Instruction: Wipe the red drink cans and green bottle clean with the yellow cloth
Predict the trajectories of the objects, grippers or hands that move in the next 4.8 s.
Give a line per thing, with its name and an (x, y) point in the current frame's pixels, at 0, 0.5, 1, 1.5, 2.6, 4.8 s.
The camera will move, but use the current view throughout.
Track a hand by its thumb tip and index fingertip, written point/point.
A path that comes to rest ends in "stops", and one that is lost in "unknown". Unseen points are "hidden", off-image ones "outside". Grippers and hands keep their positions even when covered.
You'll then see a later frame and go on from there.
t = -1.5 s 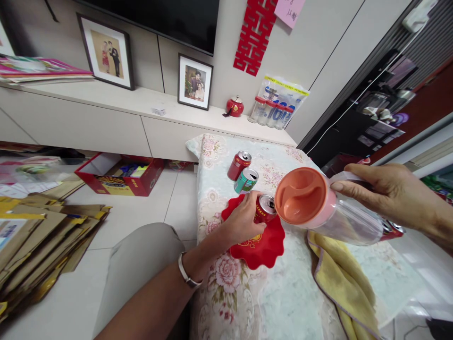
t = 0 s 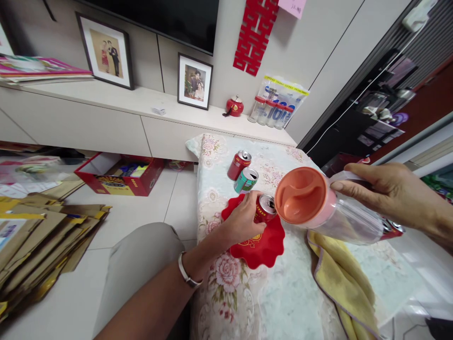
right hand: (334, 186)/(345, 194) (333, 186)/(345, 194) (334, 186)/(345, 194) (333, 186)/(346, 195) (333, 186)/(345, 195) (343, 179)/(352, 192)

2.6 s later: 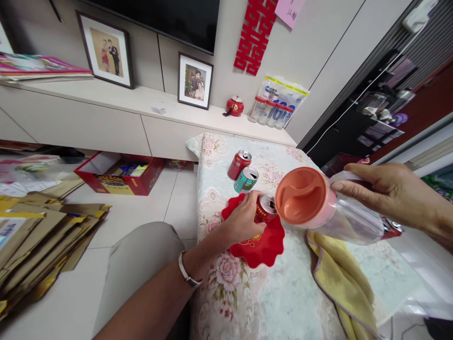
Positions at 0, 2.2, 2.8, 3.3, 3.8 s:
clear pitcher with orange lid: (327, 207) (322, 202) (310, 185) stops
yellow cloth: (345, 281) (345, 281) (345, 281) (345, 281) (349, 264)
right hand: (333, 186)/(345, 195) (343, 178)/(352, 192) (349, 177)/(339, 181) (336, 198)/(331, 195) (323, 268)/(317, 270)

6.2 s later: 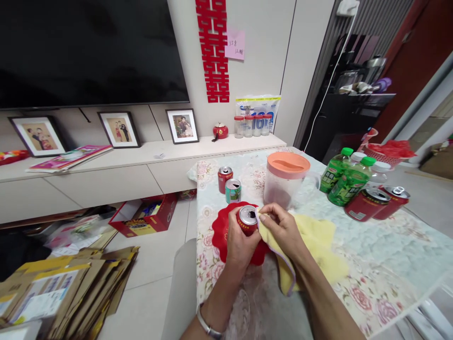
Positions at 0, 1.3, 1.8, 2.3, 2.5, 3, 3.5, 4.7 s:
red drink can: (247, 222) (251, 209) (261, 217) (245, 212) (249, 213) (252, 216) (252, 214) (260, 219)
yellow cloth: (309, 249) (318, 243) (316, 246) (309, 242) (309, 244) stops
left hand: (261, 226)/(244, 209) (244, 210)/(244, 201) (256, 216)/(251, 202) (239, 213)/(248, 214) (246, 212)/(252, 208) (253, 217)/(242, 205) (252, 214)/(243, 203) (266, 224)/(247, 204)
right hand: (260, 214)/(260, 215) (262, 221)/(259, 224) (278, 206)/(275, 206) (255, 230)/(248, 230) (263, 218)/(263, 213) (269, 212)/(260, 198) (265, 217)/(263, 194) (277, 208)/(263, 198)

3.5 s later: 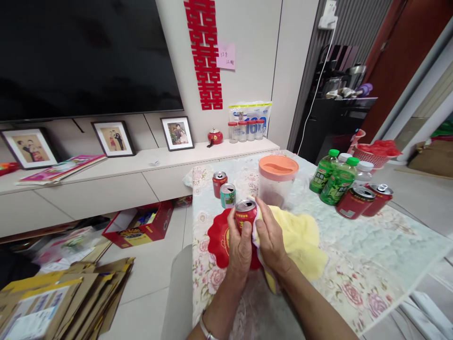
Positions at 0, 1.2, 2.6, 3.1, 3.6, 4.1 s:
red drink can: (246, 217) (254, 221) (263, 227) (238, 219) (249, 219) (255, 219)
left hand: (245, 217)/(237, 206) (259, 225)/(241, 207) (268, 232)/(252, 210) (236, 218)/(231, 210) (245, 221)/(235, 209) (256, 222)/(246, 207)
right hand: (258, 219)/(255, 197) (268, 210)/(256, 200) unknown

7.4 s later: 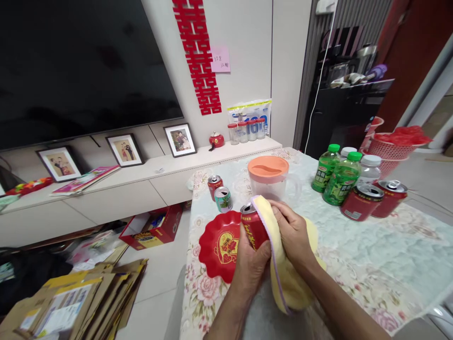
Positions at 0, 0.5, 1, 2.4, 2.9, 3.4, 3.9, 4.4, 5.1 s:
red drink can: (253, 226) (252, 222) (260, 228) (261, 230) (260, 229) (253, 235) (253, 236) (255, 237) (246, 234)
yellow cloth: (289, 260) (291, 252) (289, 251) (288, 256) (286, 255) (287, 249) (288, 246) stops
left hand: (274, 235)/(255, 211) (251, 227)/(245, 210) (249, 230)/(245, 212) unknown
right hand: (271, 207)/(260, 202) (265, 218)/(257, 200) (278, 213)/(260, 215) (267, 222)/(256, 204) (266, 233)/(257, 203) (262, 231)/(256, 207) (262, 221)/(253, 203) (267, 210)/(250, 213) (258, 235)/(252, 211)

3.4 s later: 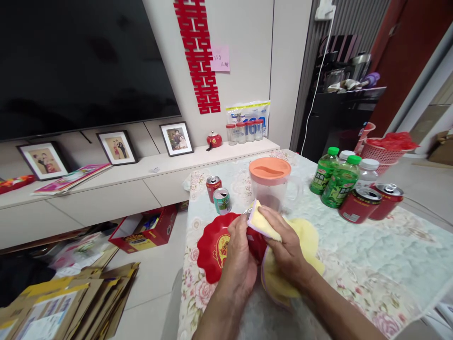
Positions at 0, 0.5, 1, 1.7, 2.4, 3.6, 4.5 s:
red drink can: (256, 238) (255, 239) (256, 241) (247, 237) (254, 238) (265, 242) (228, 229)
yellow cloth: (290, 253) (292, 250) (293, 252) (293, 251) (292, 254) (293, 264) (289, 253)
left hand: (243, 211)/(251, 212) (251, 219)/(249, 211) (244, 226)/(229, 213) (239, 222)/(246, 216) (257, 236)/(241, 219) (276, 248)/(255, 224) (233, 227)/(220, 219)
right hand: (264, 234)/(259, 210) (265, 224)/(255, 205) (270, 213)/(251, 215) (261, 238)/(253, 213) (267, 212)/(258, 226) (270, 212)/(256, 222) (254, 243)/(248, 220)

